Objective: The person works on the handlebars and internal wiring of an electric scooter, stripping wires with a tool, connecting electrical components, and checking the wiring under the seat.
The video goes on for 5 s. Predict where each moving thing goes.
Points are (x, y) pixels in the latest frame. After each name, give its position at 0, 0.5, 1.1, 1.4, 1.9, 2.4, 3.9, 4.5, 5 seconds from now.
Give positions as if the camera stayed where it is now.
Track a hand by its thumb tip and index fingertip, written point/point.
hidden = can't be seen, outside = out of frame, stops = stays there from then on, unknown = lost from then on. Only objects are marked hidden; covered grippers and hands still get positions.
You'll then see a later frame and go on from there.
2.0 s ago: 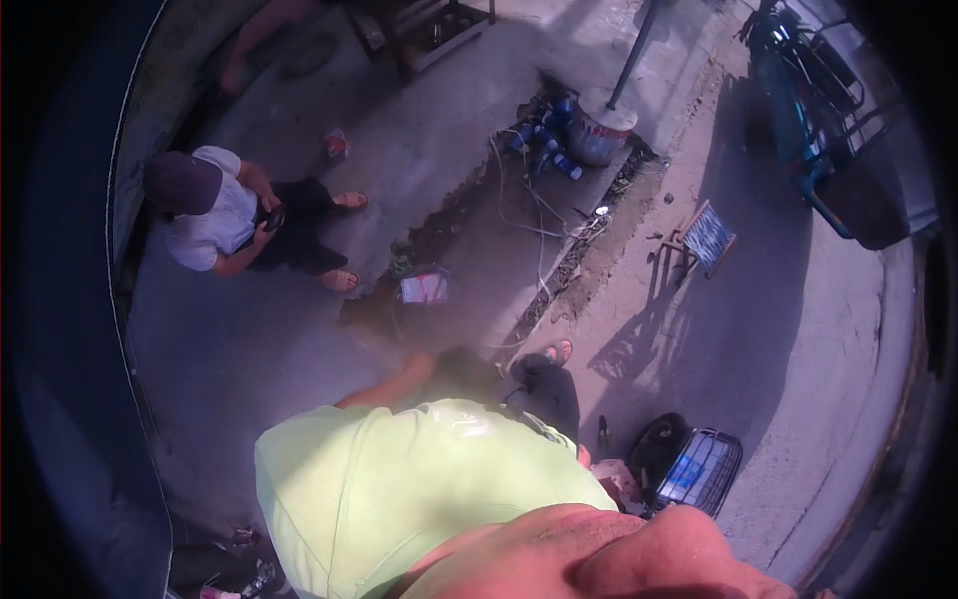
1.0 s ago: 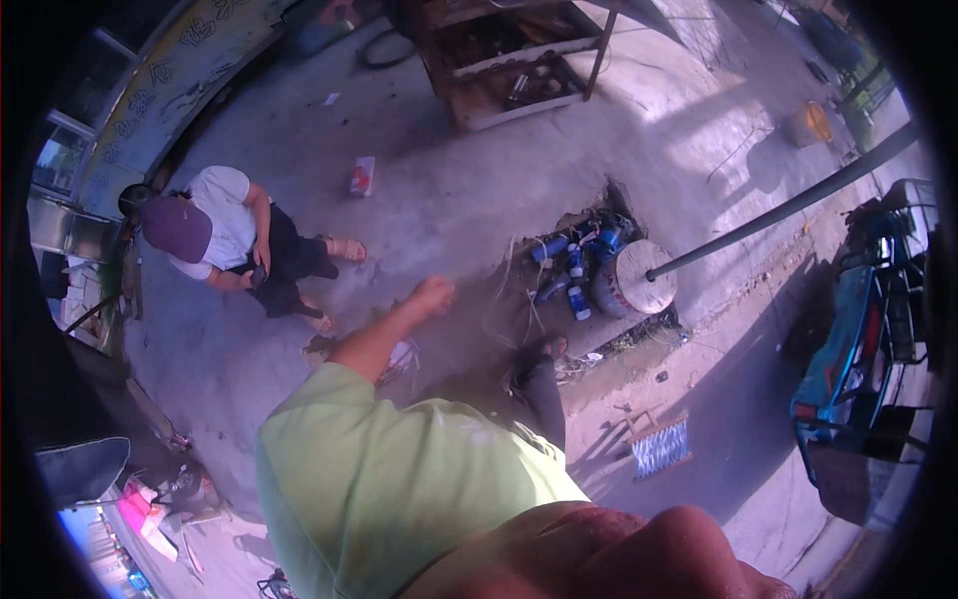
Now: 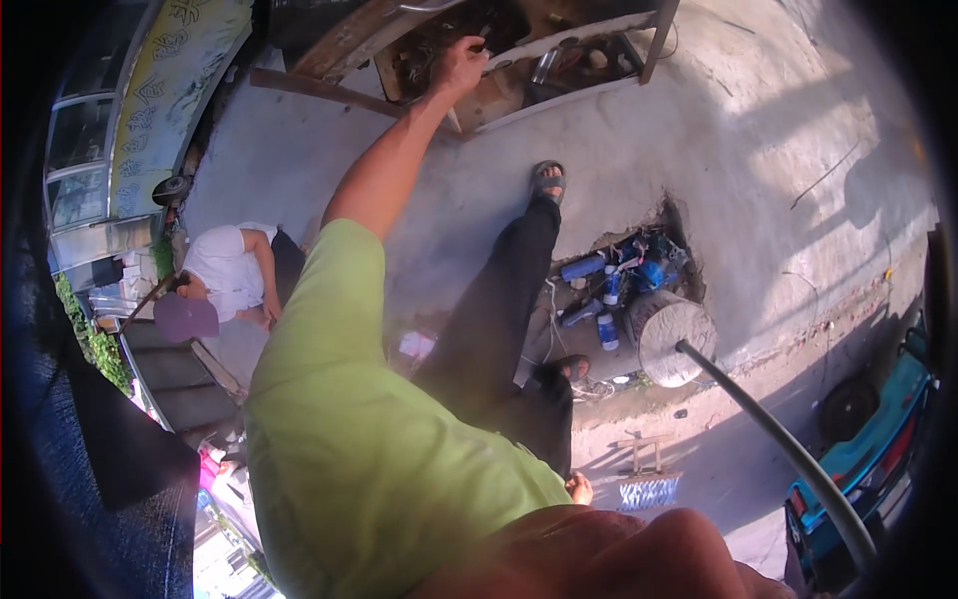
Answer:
dark cylindrical handlebar grip: hidden (473, 30) (463, 103) (430, 73) (431, 71) (429, 72) hidden (430, 71) (430, 71)
left hand: (472, 59)/(467, 47) (471, 22)/(470, 13) (437, 131)/(445, 114) (407, 94)/(413, 79) (416, 73)/(422, 65) (415, 87)/(407, 75) (528, 29)/(527, 26) (526, 58)/(519, 51) (527, 58)/(522, 54)
right hand: (579, 471)/(577, 473) (578, 413)/(575, 413) (592, 424)/(588, 422) (593, 417)/(589, 415) (598, 416)/(594, 415) (595, 418)/(592, 417) (595, 406)/(592, 407) stops

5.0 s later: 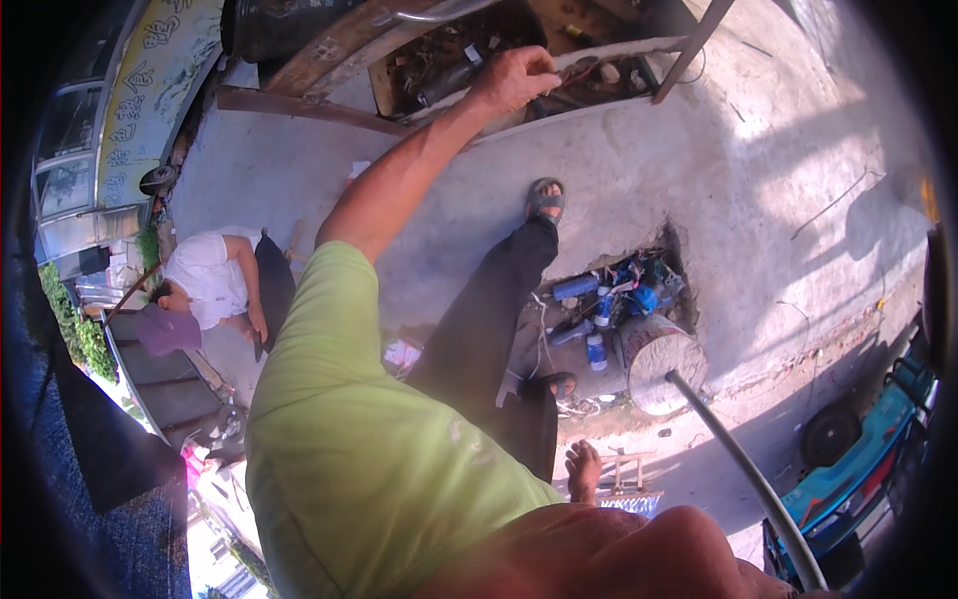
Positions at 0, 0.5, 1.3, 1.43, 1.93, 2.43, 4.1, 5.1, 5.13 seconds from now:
black throttle grip with cable and white connector: hidden hidden hidden hidden outside hidden (604, 470) (588, 550) (586, 552)
left hand: (559, 81)/(553, 75) (541, 71)/(547, 71) outside outside unknown
right hand: (585, 443)/(582, 441) (584, 443)/(581, 440) (593, 433)/(590, 429) (593, 431)/(590, 428) (588, 438)/(584, 436) (593, 449)/(589, 448) (656, 508)/(657, 484) (595, 550)/(597, 534) (594, 551)/(595, 536)

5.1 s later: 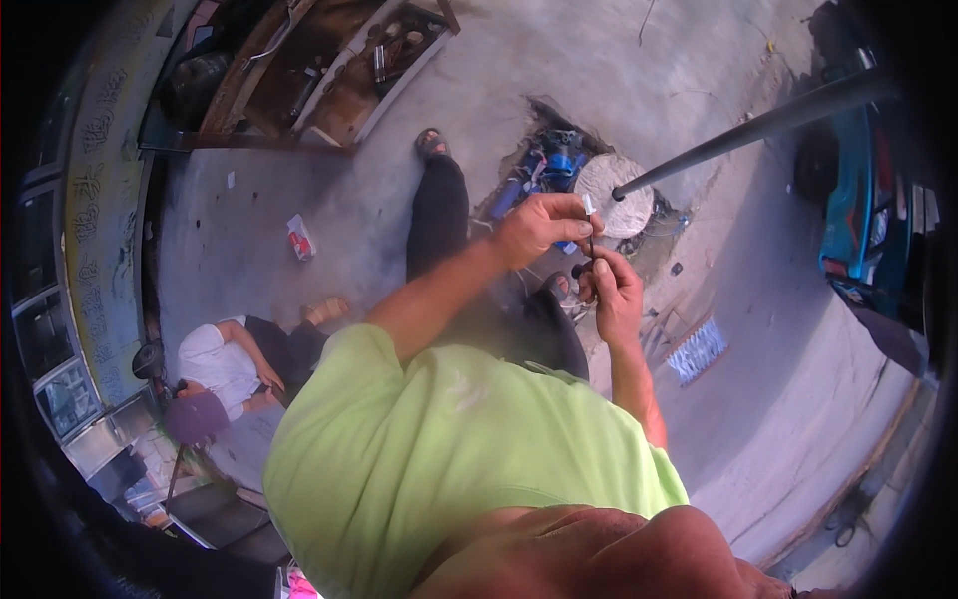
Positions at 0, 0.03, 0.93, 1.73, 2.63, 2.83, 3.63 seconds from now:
black throttle grip with cable and white connector: (584, 271) (583, 273) (536, 387) (466, 465) (438, 536) (430, 541) (407, 563)
left hand: (582, 228)/(595, 223) (584, 239)/(597, 233) (520, 382)/(520, 373) (454, 476)/(452, 470) (438, 535)/(440, 528) (439, 546)/(439, 541) (410, 565)/(413, 562)
right hand: (592, 269)/(582, 256) (594, 271)/(583, 259) (537, 376)/(537, 375) (451, 459)/(450, 459) (433, 527)/(429, 526) (436, 534)/(432, 533) (409, 557)/(406, 557)

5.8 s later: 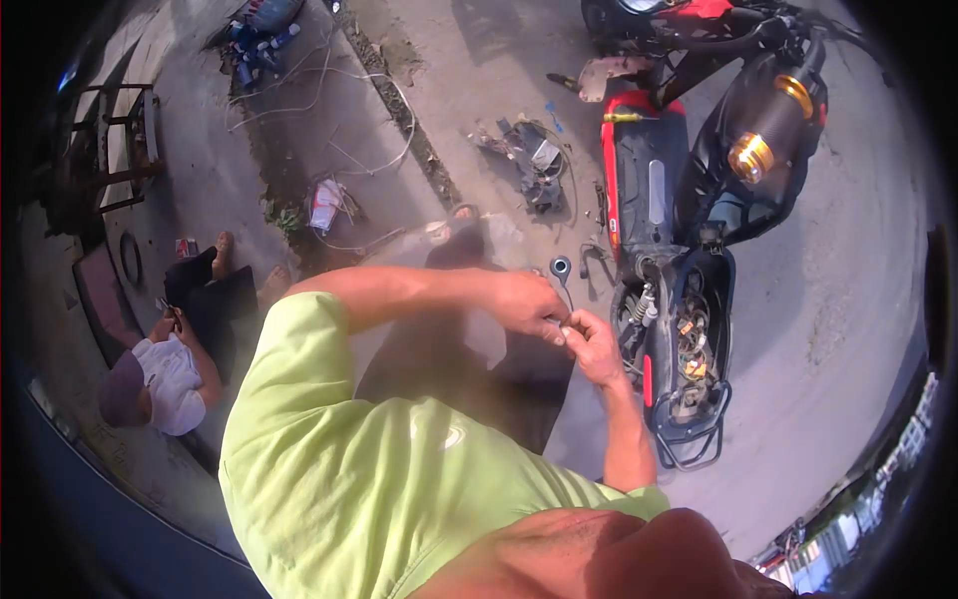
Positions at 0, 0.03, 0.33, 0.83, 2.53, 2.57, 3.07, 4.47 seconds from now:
black throttle grip with cable and white connector: (560, 271) (556, 258) (552, 223) (539, 196) (533, 204) (533, 204) (536, 203) (337, 205)
left hand: (560, 339)/(548, 322) (559, 328)/(549, 312) (543, 208)/(538, 204) (533, 192)/(545, 177) (545, 195)/(551, 191) (545, 196)/(551, 191) (547, 181)/(550, 180) (344, 258)/(347, 259)
right hand: (564, 328)/(565, 331) (564, 317)/(565, 320) (554, 209)/(551, 210) (550, 190)/(547, 192) (554, 196)/(552, 188) (554, 196)/(552, 188) (554, 192)/(554, 186) (355, 187)/(359, 185)

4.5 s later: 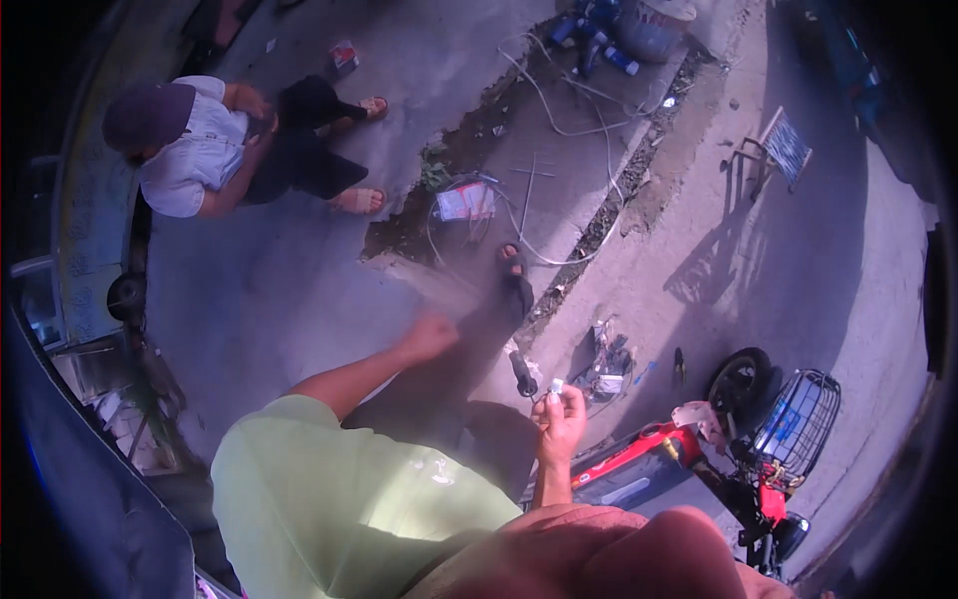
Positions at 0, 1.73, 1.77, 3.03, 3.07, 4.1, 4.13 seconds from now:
black throttle grip with cable and white connector: (522, 374) outside outside outside outside outside outside
left hand: (452, 336)/(451, 335) (488, 52)/(490, 56) (484, 47)/(486, 52) outside outside outside outside
right hand: (551, 398)/(552, 393) outside outside outside outside outside outside

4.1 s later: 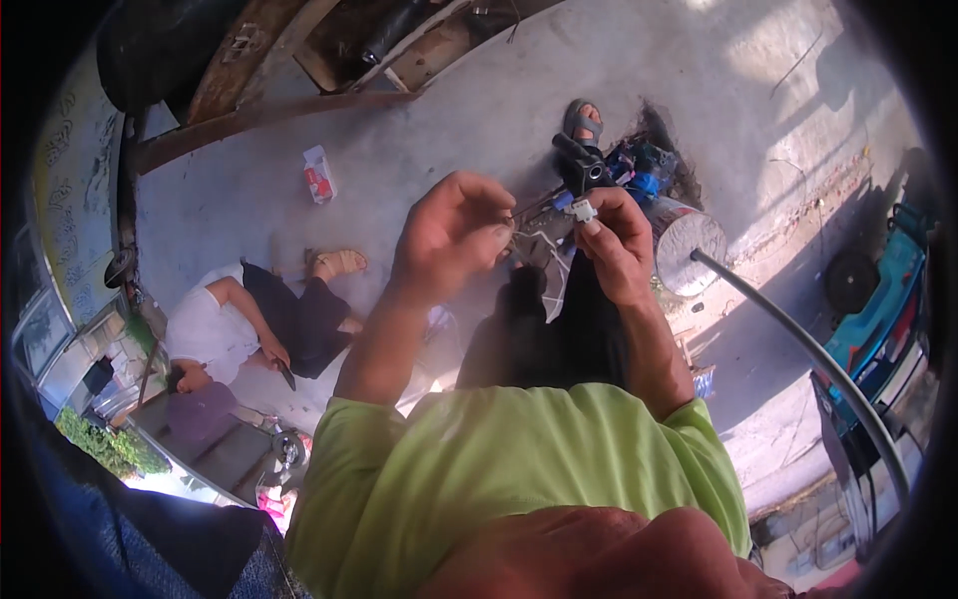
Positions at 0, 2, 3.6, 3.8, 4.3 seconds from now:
black throttle grip with cable and white connector: (576, 162) (490, 400) (503, 341) (482, 391) (503, 313)
thin metal pin: (521, 232) (487, 476) (474, 450) (461, 420) (455, 384)
left hand: (503, 224)/(509, 192) (413, 470)/(450, 477) (421, 451)/(437, 452) (418, 422)/(426, 420) (421, 384)/(434, 377)
right hand: (590, 221)/(584, 209) (530, 440)/(501, 415) (506, 398)/(495, 384) (490, 387)/(486, 371) (479, 372)/(480, 354)

